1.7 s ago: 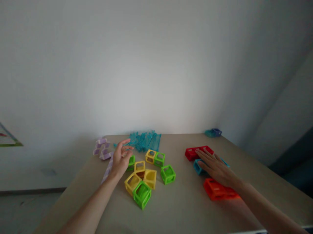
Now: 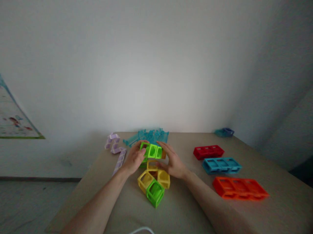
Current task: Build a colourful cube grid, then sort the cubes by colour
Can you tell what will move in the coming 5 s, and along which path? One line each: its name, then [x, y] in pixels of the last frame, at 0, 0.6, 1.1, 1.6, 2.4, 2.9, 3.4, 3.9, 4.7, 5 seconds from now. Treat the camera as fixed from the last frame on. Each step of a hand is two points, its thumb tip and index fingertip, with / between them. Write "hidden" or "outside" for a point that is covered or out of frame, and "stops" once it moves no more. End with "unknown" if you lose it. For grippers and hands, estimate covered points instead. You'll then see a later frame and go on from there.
green cube: [145, 150] [149, 144] [142, 144] [151, 148] [148, 150] [147, 154] [145, 152] [132, 144] stops
green cube: [156, 152] [159, 152] [162, 146] [161, 143] [158, 145] [157, 147] [156, 146] [137, 136] [135, 137] [133, 136]
green cube: [144, 163] [144, 163] [144, 163] [144, 163] [144, 163] [144, 163] [144, 163] [144, 163] [141, 154] [146, 145]
yellow cube: [163, 154] [166, 158] [167, 157] [165, 156] [163, 158] [164, 158] [168, 155] [168, 159] stops
left hand: [146, 149]/[149, 144] [151, 151]/[152, 145] [145, 143]/[143, 143] [154, 155]/[149, 140] [148, 147]/[150, 141] [151, 156]/[156, 149] [153, 155]/[152, 147] [135, 138]/[132, 135] [133, 139]/[131, 138] [131, 138]/[129, 136]
right hand: [159, 162]/[157, 143] [160, 154]/[156, 149] [165, 147]/[163, 153] [167, 144]/[158, 151] [166, 146]/[156, 155] [165, 145]/[155, 156] [166, 144]/[159, 157] [163, 155]/[167, 150] [142, 158]/[146, 157] [145, 148]/[150, 145]

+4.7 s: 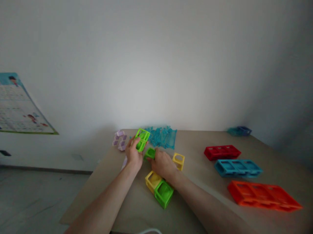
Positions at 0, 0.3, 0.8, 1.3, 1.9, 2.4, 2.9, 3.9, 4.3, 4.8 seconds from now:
green cube: [140, 144] [138, 144] [150, 151] [151, 157] [149, 170] [146, 185] [152, 161] [160, 159] [181, 144] [212, 138]
green cube: [143, 135] [141, 134] [152, 140] [150, 143] [151, 156] [152, 169] [150, 149] [152, 148] [176, 135] [209, 132]
green cube: [150, 154] [156, 144] [165, 139] [161, 142] [162, 159] [164, 176] [157, 143] [161, 140] [184, 130] [199, 131]
green cube: [164, 194] [164, 194] [164, 194] [164, 194] [164, 194] [163, 194] [177, 144] [168, 150] [188, 139] [204, 138]
left hand: [140, 137]/[138, 136] [139, 136]/[137, 134] [151, 143]/[149, 134] [154, 146]/[152, 136] unknown
right hand: [150, 157]/[154, 155] [153, 147]/[158, 144] [163, 145]/[162, 136] [166, 150]/[159, 137] [162, 189]/[163, 169] [169, 197]/[165, 195] [185, 145]/[178, 149] [164, 155]/[173, 160] [185, 129]/[190, 125] [208, 130]/[214, 128]

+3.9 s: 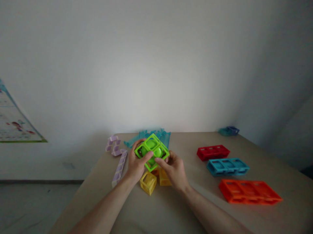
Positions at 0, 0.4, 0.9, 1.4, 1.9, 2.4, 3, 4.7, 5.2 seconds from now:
green cube: [151, 162] [172, 146] [203, 139] [208, 139] stops
green cube: [143, 151] [167, 138] [200, 134] stops
green cube: [153, 143] [176, 132] [189, 133] [204, 133] stops
green cube: [160, 153] [180, 141] [194, 139] [211, 138] stops
yellow cube: [172, 164] [172, 164] [172, 164] [170, 165] [170, 164] [172, 168] [174, 176] [169, 168] [174, 177]
yellow cube: [152, 169] [152, 169] [152, 169] [150, 162] [152, 161] [158, 159] [154, 157] hidden hidden
yellow cube: [165, 178] [165, 178] [165, 178] [165, 178] [162, 170] [161, 173] [163, 166] [162, 153] [161, 163]
yellow cube: [148, 183] [148, 183] [148, 183] [148, 183] [149, 176] [149, 166] [148, 163] hidden hidden
left hand: [152, 152]/[143, 139] [145, 147]/[141, 136] [148, 150]/[149, 147] [151, 161]/[156, 159] [154, 174]/[159, 155] [151, 174]/[159, 153] [154, 159]/[151, 156] unknown
right hand: [157, 158]/[165, 162] [177, 131]/[182, 127] [199, 131]/[205, 129] [164, 175]/[160, 158] [165, 172]/[163, 164] [163, 174]/[168, 172] [167, 168]/[168, 167] [164, 160]/[163, 160] [167, 160]/[165, 159]

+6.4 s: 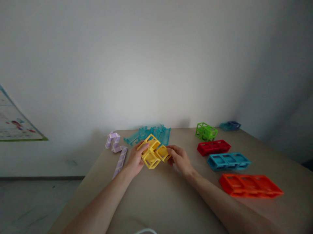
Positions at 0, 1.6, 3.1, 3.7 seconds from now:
yellow cube: [146, 151] [147, 151] [147, 151] [154, 153]
yellow cube: [152, 143] [156, 146] [154, 143] [165, 162]
left hand: [148, 144]/[149, 142] [156, 152]/[151, 146] [154, 148]/[150, 143] [158, 163]/[159, 148]
right hand: [166, 148]/[163, 149] [162, 153]/[163, 156] [160, 157]/[165, 150] [167, 160]/[163, 147]

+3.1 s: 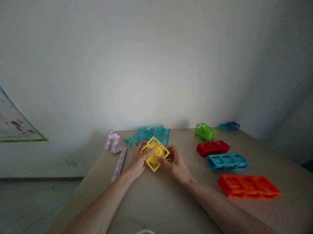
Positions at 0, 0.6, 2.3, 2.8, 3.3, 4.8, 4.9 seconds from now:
yellow cube: [162, 153] [164, 154] [193, 134] stops
yellow cube: [146, 151] [154, 154] [187, 130] stops
yellow cube: [154, 144] [164, 162] [191, 140] stops
yellow cube: [154, 162] [154, 163] [186, 136] stops
lilac snake puzzle: [119, 151] [119, 151] [119, 151] [119, 151] [119, 151] [148, 138] [148, 138]
left hand: [153, 149]/[149, 144] [157, 163]/[158, 149] [160, 165]/[163, 164] [161, 166]/[163, 166] [160, 165]/[163, 165] [147, 147]/[145, 140] [142, 144]/[145, 144]
right hand: [159, 158]/[164, 150] [167, 161]/[162, 148] unknown

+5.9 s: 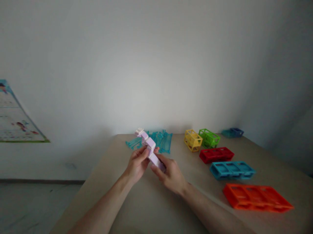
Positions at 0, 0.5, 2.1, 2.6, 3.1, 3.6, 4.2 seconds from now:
lilac snake puzzle: [151, 149] [154, 155] [155, 160] [162, 163] [162, 174] [167, 171] [167, 178]
left hand: [150, 150]/[153, 149] [154, 158]/[158, 154] [149, 150]/[151, 150] [158, 158]/[162, 157] [153, 162]/[157, 161] [141, 150]/[150, 151] [142, 143]/[143, 143]
right hand: [151, 165]/[153, 164] [156, 156]/[155, 173] [155, 162]/[153, 171] [155, 165]/[155, 171] [159, 163]/[148, 173] [161, 161]/[153, 167] [154, 167]/[155, 170]

